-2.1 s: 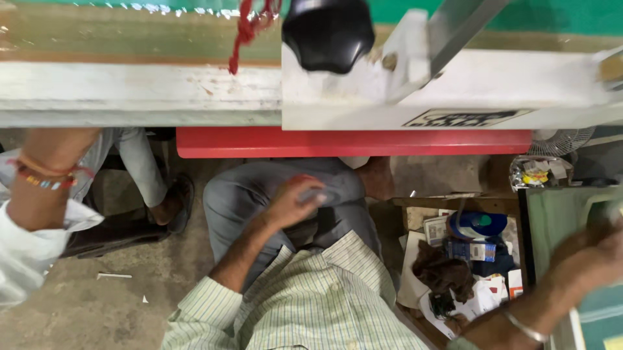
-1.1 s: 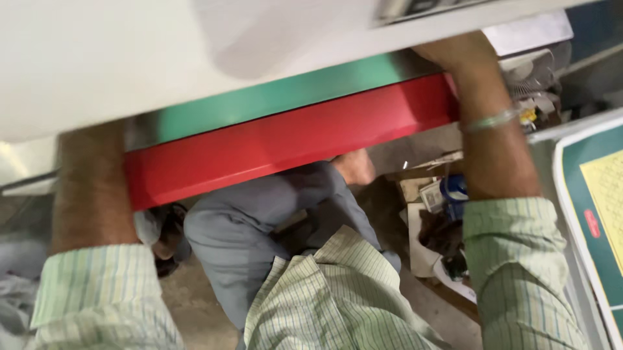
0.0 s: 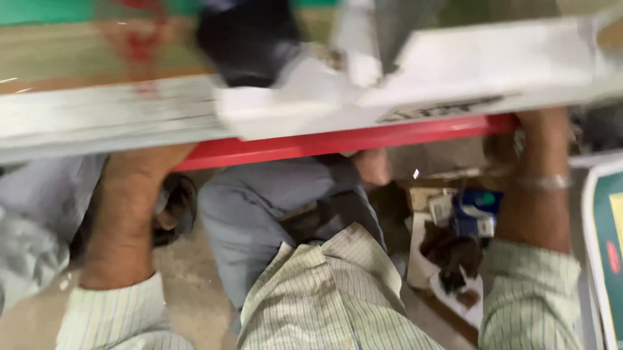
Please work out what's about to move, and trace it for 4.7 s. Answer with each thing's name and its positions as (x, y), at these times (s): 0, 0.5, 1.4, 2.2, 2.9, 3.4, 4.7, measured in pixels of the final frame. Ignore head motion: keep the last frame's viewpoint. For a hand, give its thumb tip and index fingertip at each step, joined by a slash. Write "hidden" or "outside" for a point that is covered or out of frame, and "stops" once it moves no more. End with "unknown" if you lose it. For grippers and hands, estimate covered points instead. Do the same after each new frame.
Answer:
green and yellow printed sheet: (607, 238) (618, 224) outside outside outside hidden hidden
left hand: (210, 103)/(194, 91) (286, 184)/(284, 180) (281, 157)/(282, 151) (260, 165)/(260, 159) (271, 165)/(270, 158) (313, 196)/(317, 178) (183, 62)/(172, 47)
right hand: (515, 48)/(522, 26) (599, 215)/(611, 211) (612, 228)/(613, 239) (558, 221)/(581, 221) outside unknown

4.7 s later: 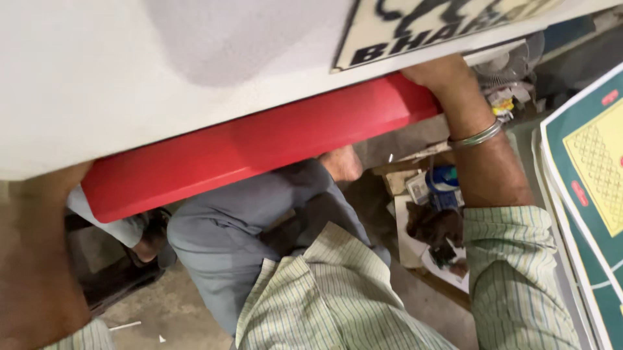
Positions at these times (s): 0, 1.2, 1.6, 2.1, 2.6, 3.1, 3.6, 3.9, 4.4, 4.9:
green and yellow printed sheet: (592, 185) outside outside (585, 151) (572, 145) (568, 146) (555, 157) (520, 116) (397, 16) hidden
left hand: (106, 100)/(90, 87) (237, 180)/(238, 177) (232, 179)/(232, 172) (243, 173)/(243, 167) (241, 171)/(241, 163) (241, 173)/(241, 164) (314, 216)/(315, 200) (381, 101)/(399, 86) (133, 43)/(126, 21) (119, 107)/(98, 94)
right hand: (386, 42)/(384, 29) (529, 188)/(568, 174) (596, 192)/(593, 185) (560, 178)/(569, 169) (556, 180)/(563, 172) (552, 180)/(559, 173) (517, 129)/(517, 116) (408, 73)/(409, 52) (416, 27)/(412, 19) (391, 33)/(391, 20)

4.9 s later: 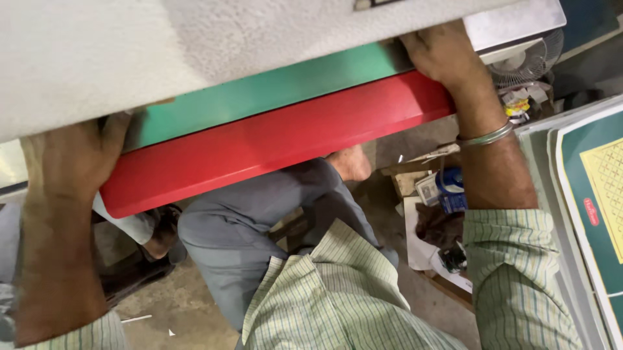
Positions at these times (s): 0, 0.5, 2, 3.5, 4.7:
green and yellow printed sheet: (596, 199) hidden hidden (588, 164) (364, 87)
left hand: (130, 107)/(110, 94) (150, 121)/(137, 104) (266, 172)/(265, 167) (273, 175)/(272, 170) (194, 79)/(185, 63)
right hand: (401, 32)/(401, 18) (431, 37)/(432, 24) unknown

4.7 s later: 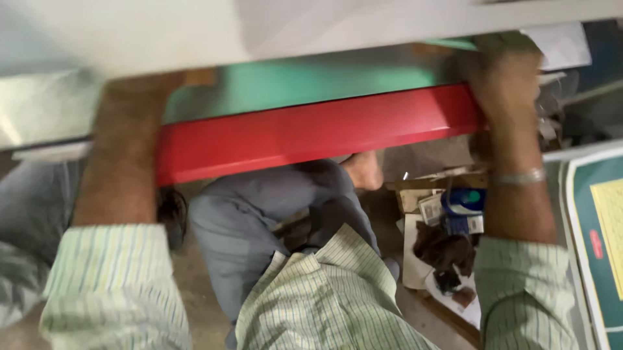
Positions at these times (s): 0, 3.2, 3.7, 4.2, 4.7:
green and yellow printed sheet: (600, 238) hidden hidden (593, 205) (597, 154)

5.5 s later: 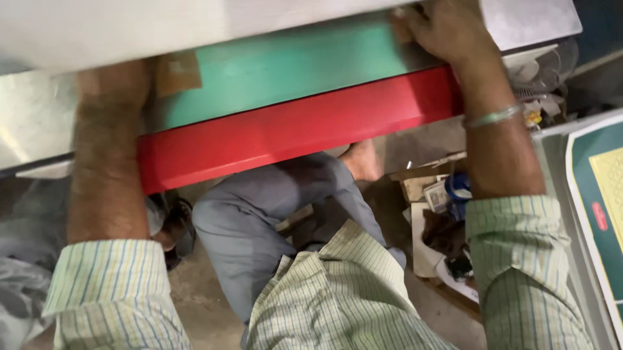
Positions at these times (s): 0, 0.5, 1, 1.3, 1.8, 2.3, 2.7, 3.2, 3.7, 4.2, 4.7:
green and yellow printed sheet: (600, 214) (600, 214) (600, 214) (600, 214) (608, 177) outside outside outside outside (587, 159) (472, 49)
left hand: (150, 45)/(139, 25) (177, 102)/(154, 87) (210, 160)/(201, 142) (286, 206)/(285, 198) (269, 166)/(273, 159) (256, 170)/(259, 163) (250, 169)/(254, 162) (253, 169)/(256, 163) (263, 168)/(267, 162) (361, 192)/(367, 170) (266, 43)/(266, 20)

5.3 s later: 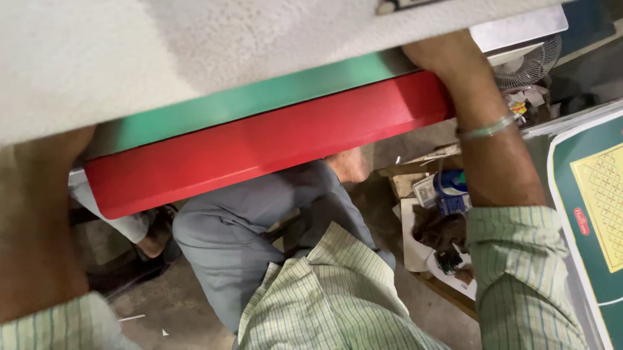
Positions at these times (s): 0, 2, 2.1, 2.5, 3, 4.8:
green and yellow printed sheet: (594, 209) hidden hidden (592, 160) (592, 161) hidden
left hand: (108, 74)/(90, 55) (252, 168)/(254, 162) (252, 168)/(253, 162) (249, 171)/(250, 165) (249, 172)/(250, 168) unknown

